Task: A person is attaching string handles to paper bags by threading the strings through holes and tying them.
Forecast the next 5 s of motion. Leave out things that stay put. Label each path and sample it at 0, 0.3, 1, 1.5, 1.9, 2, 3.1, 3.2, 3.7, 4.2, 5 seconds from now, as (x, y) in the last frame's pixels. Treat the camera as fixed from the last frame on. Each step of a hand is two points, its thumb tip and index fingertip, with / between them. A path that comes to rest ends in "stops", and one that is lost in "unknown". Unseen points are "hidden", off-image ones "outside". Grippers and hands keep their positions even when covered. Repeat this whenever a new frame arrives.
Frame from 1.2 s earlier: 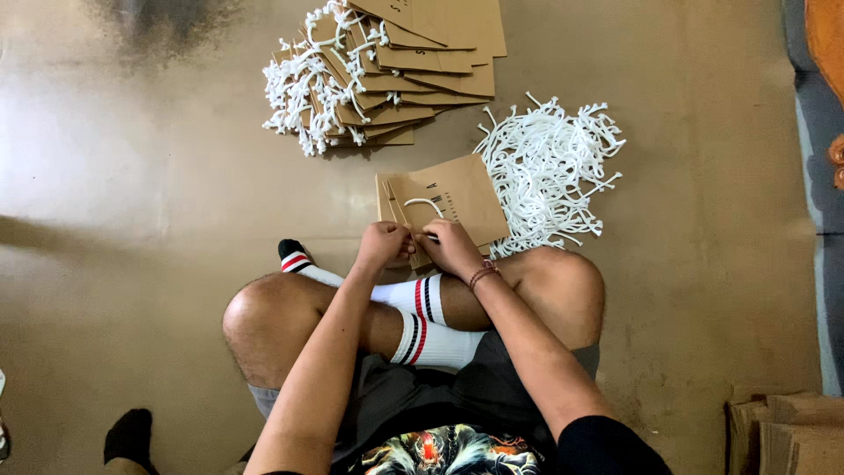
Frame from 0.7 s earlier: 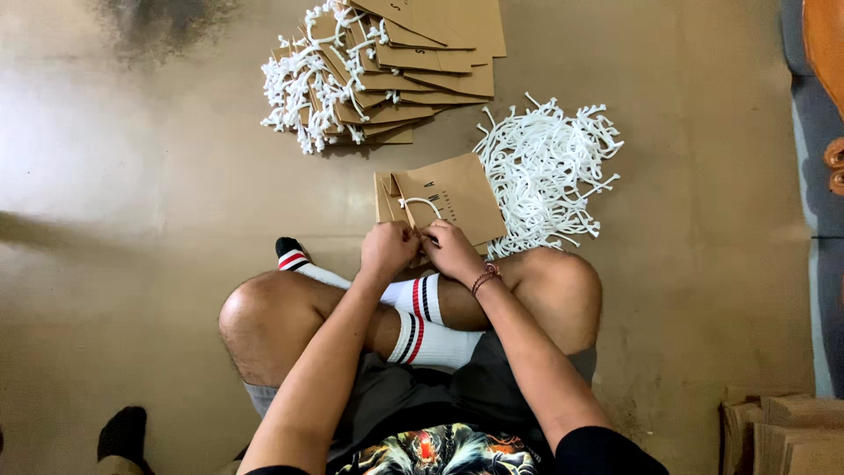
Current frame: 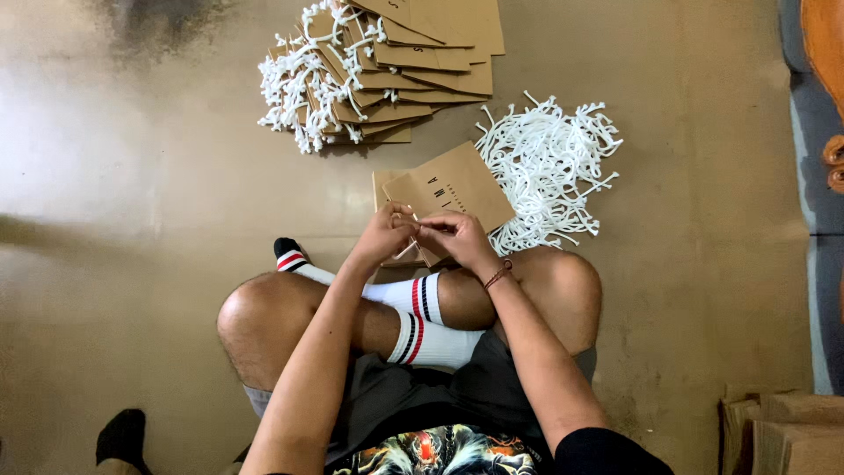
brown paper bag: (451, 201) (450, 200) (447, 199) (446, 200) (437, 202) (437, 204) (435, 219) (436, 219) (432, 218) (432, 218) (443, 218)
white string: hidden hidden hidden hidden hidden hidden (509, 196) (489, 189) (440, 217) (438, 225) (433, 221)
left hand: (413, 234)/(412, 213) (410, 219)/(412, 208) (425, 218)/(430, 218) (424, 223)/(425, 218) (429, 221)/(426, 218) (430, 222)/(427, 221) (391, 240)/(385, 248) (389, 235)/(361, 225) (422, 223)/(423, 214) (420, 228)/(408, 209) (403, 228)/(400, 223)
right hand: (420, 229)/(417, 218) (432, 225)/(423, 220) (426, 217)/(424, 214) (431, 218)/(430, 215) (435, 215)/(434, 216) (435, 213)/(433, 214) (507, 190)/(504, 187) (482, 194)/(484, 189) (440, 222)/(437, 213) (425, 230)/(422, 218) (423, 218)/(424, 218)

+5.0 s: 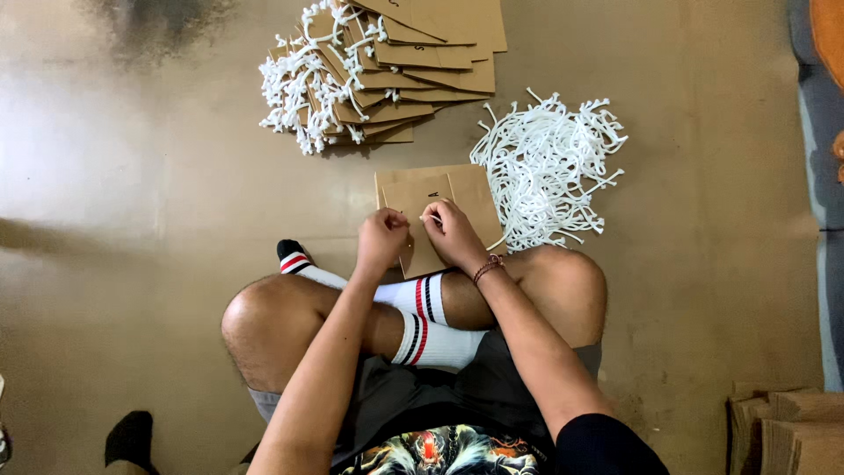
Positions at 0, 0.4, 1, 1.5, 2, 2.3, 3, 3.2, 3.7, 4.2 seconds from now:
white string: (435, 220) (439, 219) (439, 229) (452, 220) (435, 223) (429, 221) (426, 213) (423, 211) (428, 212) (422, 215)
left hand: (405, 228)/(403, 223) (415, 233)/(413, 217) (416, 220)/(420, 212) (410, 211)/(414, 215) (409, 231)/(415, 210) (416, 218)/(419, 206) (423, 226)/(421, 223) (417, 216)/(423, 214) (431, 225)/(428, 218) (427, 220)/(425, 212)

